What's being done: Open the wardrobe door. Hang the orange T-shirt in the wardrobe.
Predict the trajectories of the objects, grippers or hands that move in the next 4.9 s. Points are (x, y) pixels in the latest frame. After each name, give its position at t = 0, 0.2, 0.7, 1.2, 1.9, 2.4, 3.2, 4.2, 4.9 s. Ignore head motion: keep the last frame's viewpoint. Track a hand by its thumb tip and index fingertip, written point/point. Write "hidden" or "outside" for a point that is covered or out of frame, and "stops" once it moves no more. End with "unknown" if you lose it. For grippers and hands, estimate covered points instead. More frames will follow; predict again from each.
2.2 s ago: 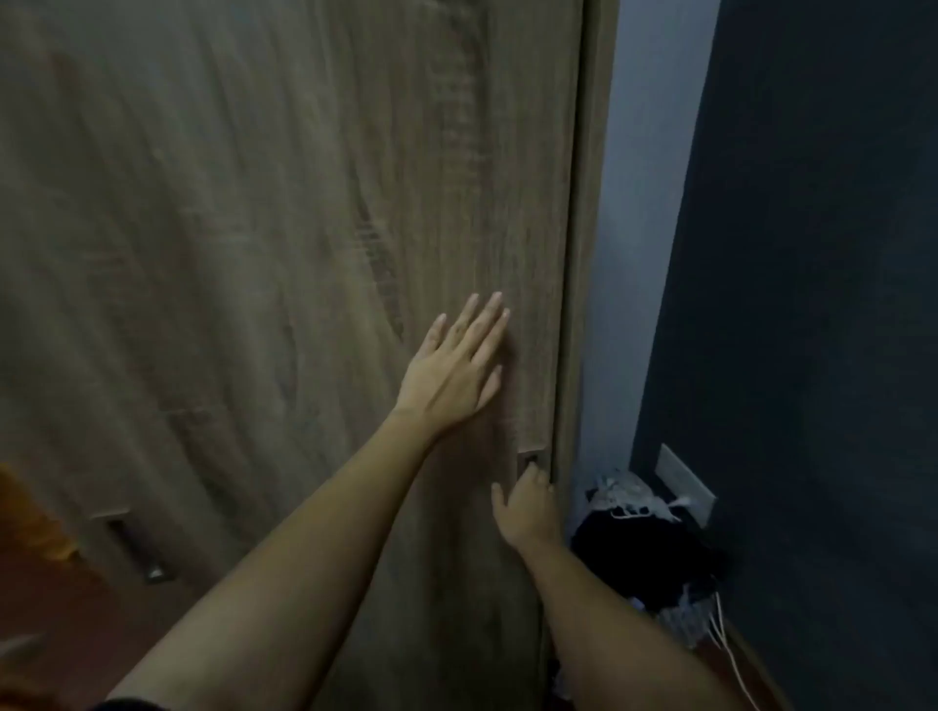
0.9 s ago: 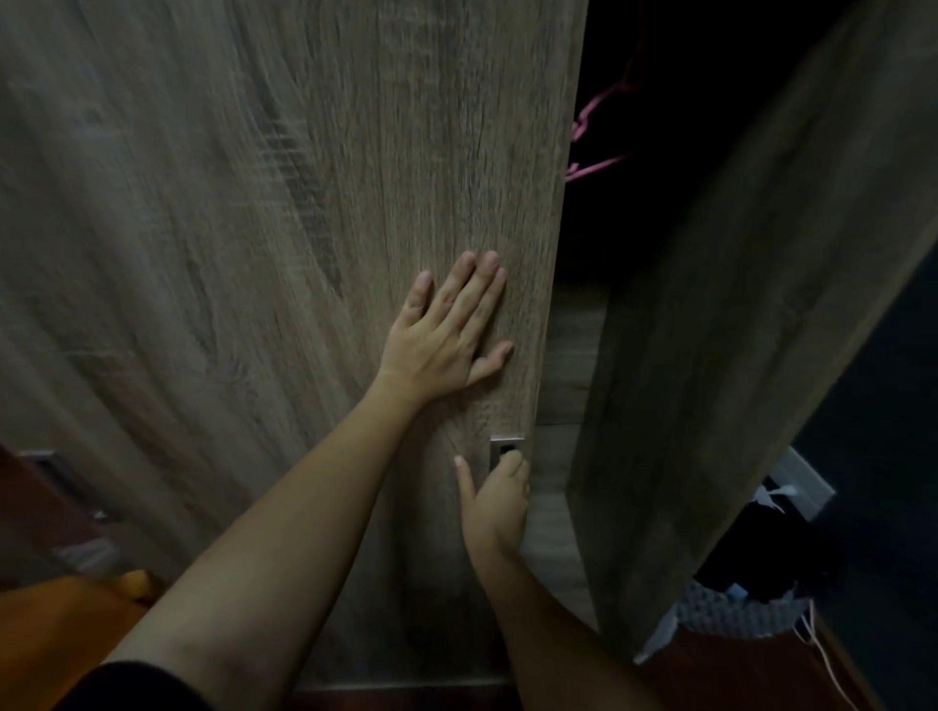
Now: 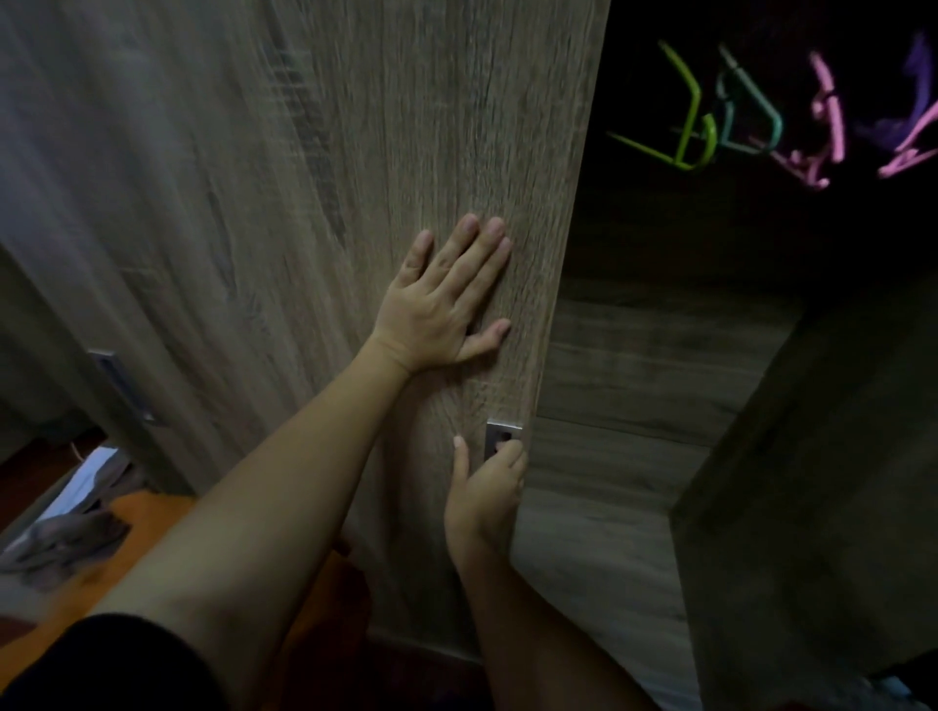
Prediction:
wooden sliding wardrobe door: (308, 264) (291, 261) (262, 257) (283, 251) (188, 171) stops
orange T-shirt: (161, 535) (161, 535) (161, 535) (161, 535) (206, 701) (169, 650) (185, 686) (416, 623) (539, 525)
left hand: (507, 308)/(503, 229) (481, 306)/(475, 229) (442, 300)/(430, 223) (416, 318)/(405, 245) outside outside outside unknown
right hand: (465, 439)/(499, 438) (444, 438)/(478, 436) (425, 439)/(451, 434) (439, 459)/(448, 447) (109, 533)/(178, 469) (113, 444)/(101, 451) (56, 436)/(99, 417) unknown

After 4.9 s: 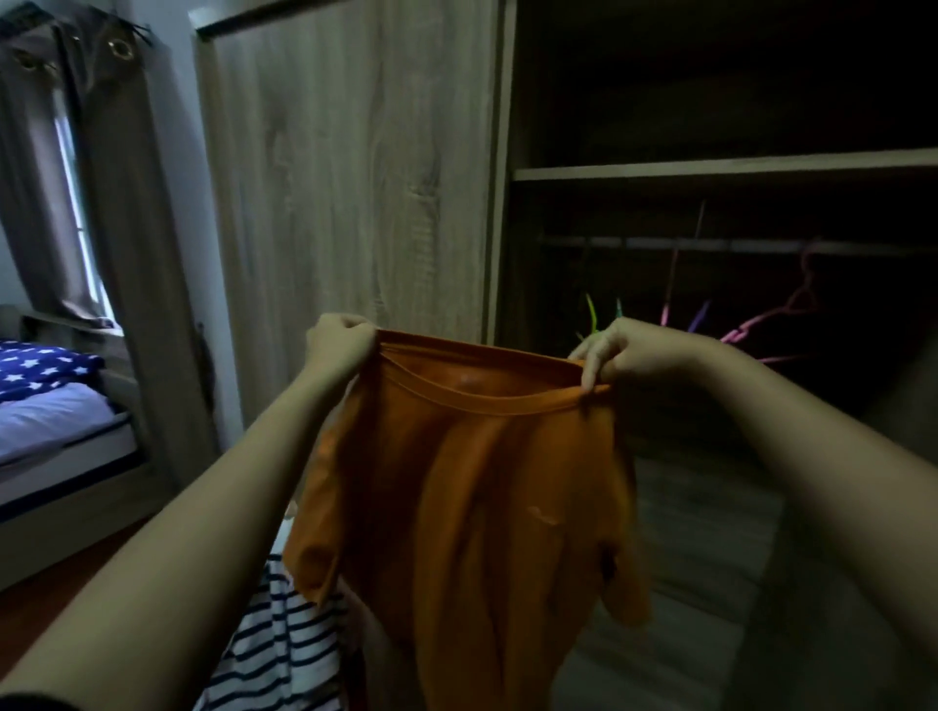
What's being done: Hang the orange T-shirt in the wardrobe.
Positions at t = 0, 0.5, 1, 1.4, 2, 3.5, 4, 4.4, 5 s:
orange T-shirt: (476, 520) (572, 506) (706, 468) (719, 440) (648, 532) (684, 548) (717, 539) (686, 573) (645, 553)
lime green hanger: (591, 315) (591, 315) (591, 315) (595, 298) (562, 345) (590, 359) (671, 354) (678, 406) (671, 398)
left hand: (374, 347)/(395, 353) (504, 348)/(501, 366) (589, 299)/(575, 298) (601, 301)/(585, 288) (537, 365)/(535, 361) (629, 419)/(604, 407) (583, 453)/(585, 482) (550, 465)/(560, 439) (593, 403)/(586, 409)
right hand: (604, 383)/(584, 390) (692, 370)/(665, 368) (689, 358)/(663, 344) (728, 359)/(695, 341) (688, 429)/(662, 397) (624, 322)/(621, 316) (716, 314)/(709, 308) (710, 390)/(703, 376) (699, 376)/(688, 376)

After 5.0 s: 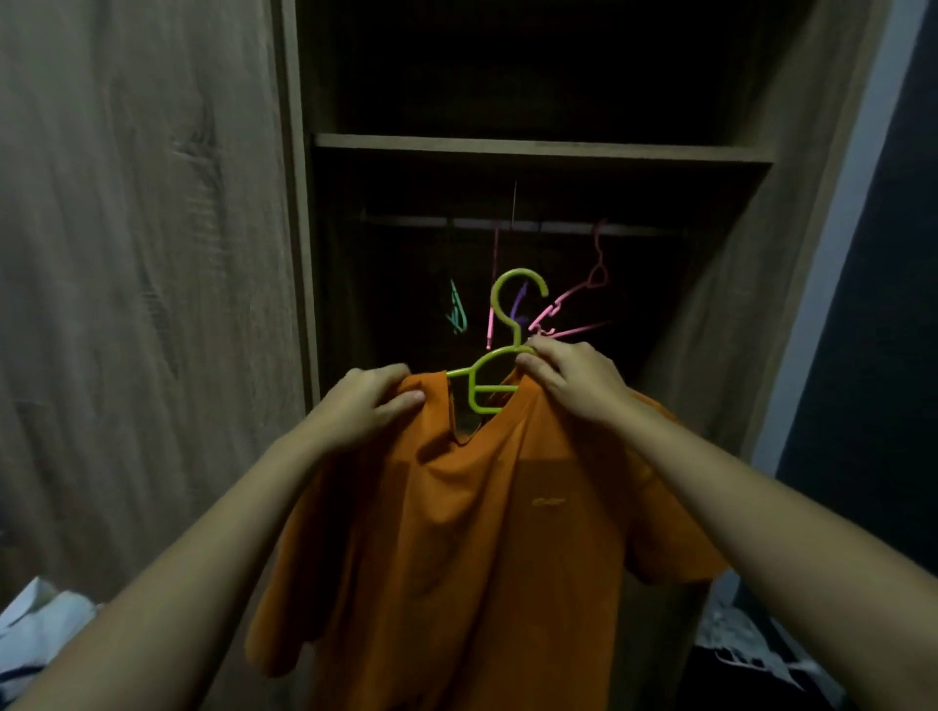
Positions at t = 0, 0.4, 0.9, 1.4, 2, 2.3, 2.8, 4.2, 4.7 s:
orange T-shirt: (484, 550) (464, 538) (459, 532) (469, 523) (467, 520) (470, 514) (492, 512) (411, 451) (429, 393)
lime green hanger: (498, 378) (468, 362) (470, 357) (476, 351) (483, 353) (505, 329) (521, 315) (404, 255) (405, 232)
left hand: (424, 394)/(419, 402) (383, 373)/(388, 382) (394, 373)/(395, 363) (413, 363)/(400, 361) (414, 358)/(412, 354) (368, 369)/(365, 371) (288, 447)/(293, 435) (402, 347)/(402, 328) (437, 296)/(423, 262)
right hand: (521, 354)/(512, 354) (556, 357)/(539, 371) (554, 358)/(548, 365) (558, 356)/(558, 368) (561, 357)/(553, 366) (580, 331)/(573, 340) (599, 320)/(590, 327) (392, 276)/(392, 271) (404, 239)/(402, 256)

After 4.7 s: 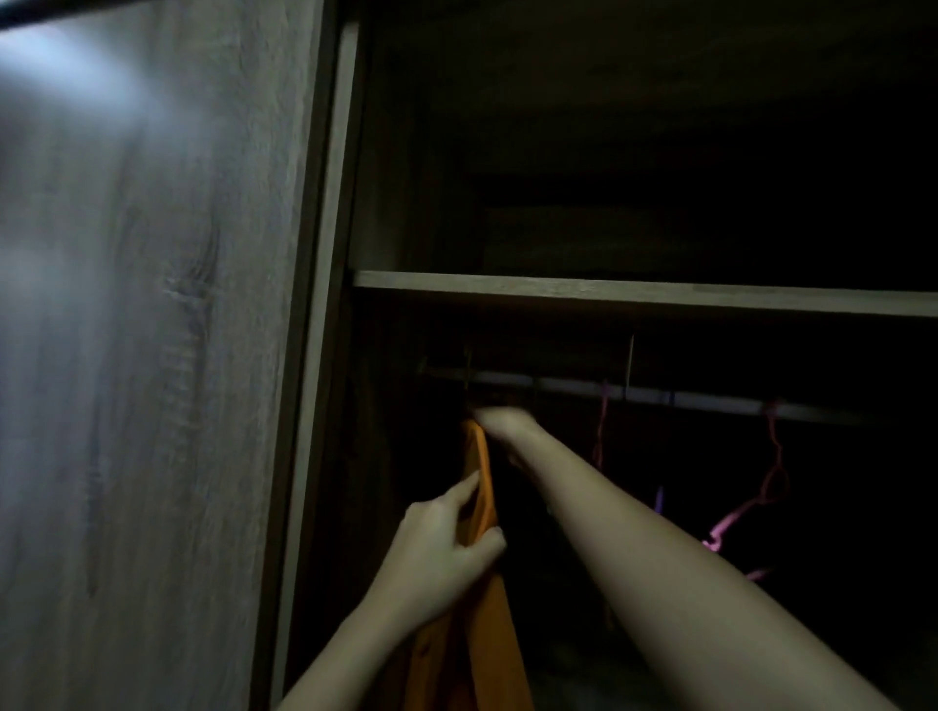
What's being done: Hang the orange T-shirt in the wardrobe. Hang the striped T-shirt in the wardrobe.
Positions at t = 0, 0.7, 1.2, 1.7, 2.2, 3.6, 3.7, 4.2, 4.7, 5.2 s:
orange T-shirt: (484, 630) (429, 694) stops
lime green hanger: (469, 396) (434, 445) stops
left hand: (506, 518)/(489, 452) (424, 551)/(390, 476) outside unknown
right hand: (467, 407)/(462, 428) (456, 431)/(449, 419) outside outside outside outside outside outside outside outside

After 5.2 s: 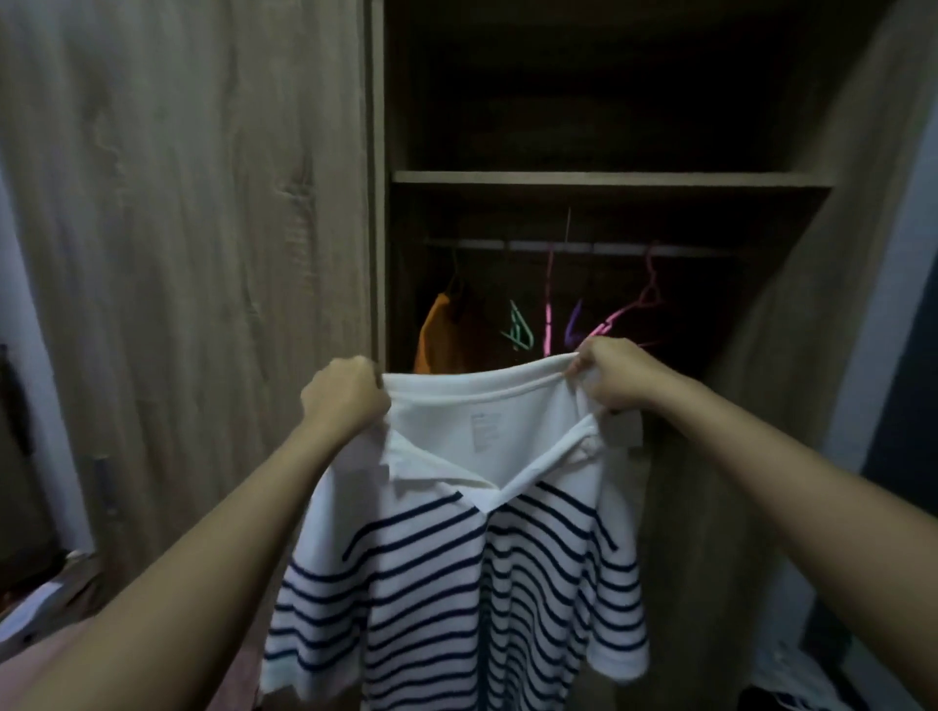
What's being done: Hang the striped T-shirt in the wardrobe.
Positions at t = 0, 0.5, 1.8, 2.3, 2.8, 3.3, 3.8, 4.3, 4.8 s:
white and navy striped shirt: (469, 550) (605, 508) (585, 542) (574, 564) (555, 566) (627, 560) (583, 600) (569, 579) (539, 583)
mint green hanger: (519, 328) (519, 328) (488, 362) (430, 431) (483, 425) (500, 372) (586, 430) (601, 416) (570, 399)
left hand: (374, 384)/(369, 391) (493, 333)/(482, 330) (463, 378)/(456, 376) (374, 438)/(381, 440) (445, 448)/(448, 455) (507, 530)/(505, 494) (448, 501)/(460, 461) (412, 479)/(454, 447) (483, 418)/(466, 381)
right hand: (594, 379)/(566, 371) (605, 354)/(590, 345) (613, 411)/(597, 395) (611, 431)/(588, 391) (531, 401)/(516, 373) (559, 327)/(564, 323) (636, 398)/(639, 389) (652, 405)/(655, 395) (620, 392)/(627, 394)

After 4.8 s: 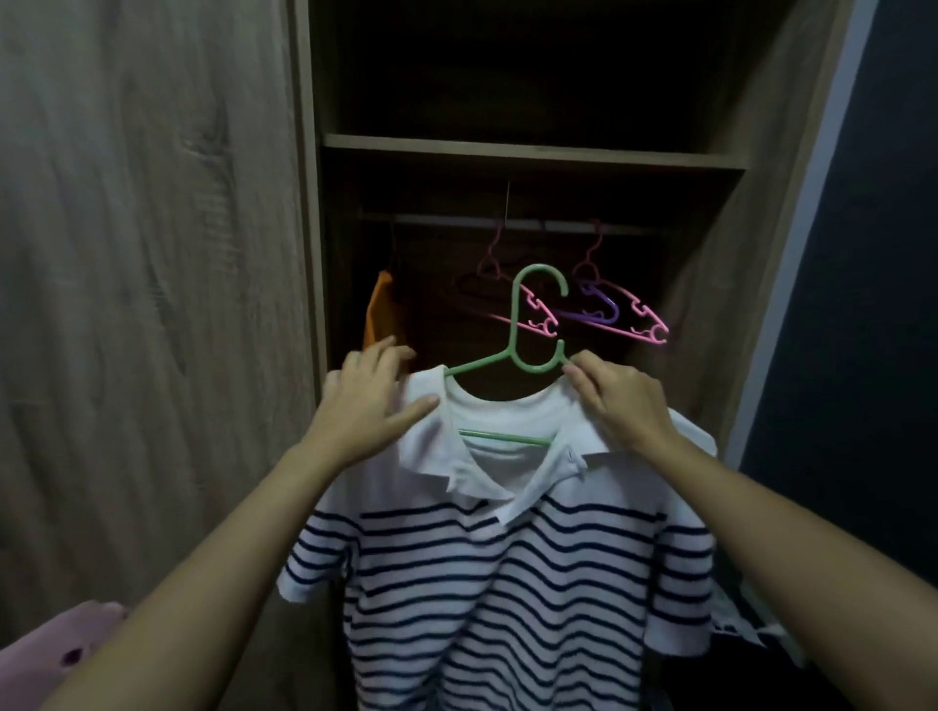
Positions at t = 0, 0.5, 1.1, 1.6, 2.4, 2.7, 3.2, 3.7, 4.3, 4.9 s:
white and navy striped shirt: (498, 557) (472, 546) (464, 530) (468, 522) (462, 536) (435, 537) (426, 509) (463, 430) (449, 398) (457, 442)
mint green hanger: (525, 374) (485, 363) (469, 343) (499, 310) (458, 347) (457, 337) (460, 314) (449, 272) (443, 256) hidden
left hand: (440, 398)/(418, 362) (374, 376)/(372, 391) (366, 363)/(371, 350) (257, 425)/(251, 443) (345, 387)/(328, 408) (339, 366)/(322, 390) (432, 368)/(419, 365) (482, 330)/(459, 288) (474, 310)/(456, 274) (394, 339)/(387, 310)
right hand: (571, 365)/(576, 367) (624, 388)/(626, 395) (571, 351)/(595, 372) (600, 330)/(617, 357) (562, 353)/(566, 372) (533, 356)/(535, 337) (432, 321)/(435, 342) (447, 284)/(438, 282) (445, 269)/(442, 275) (410, 280)/(402, 269)

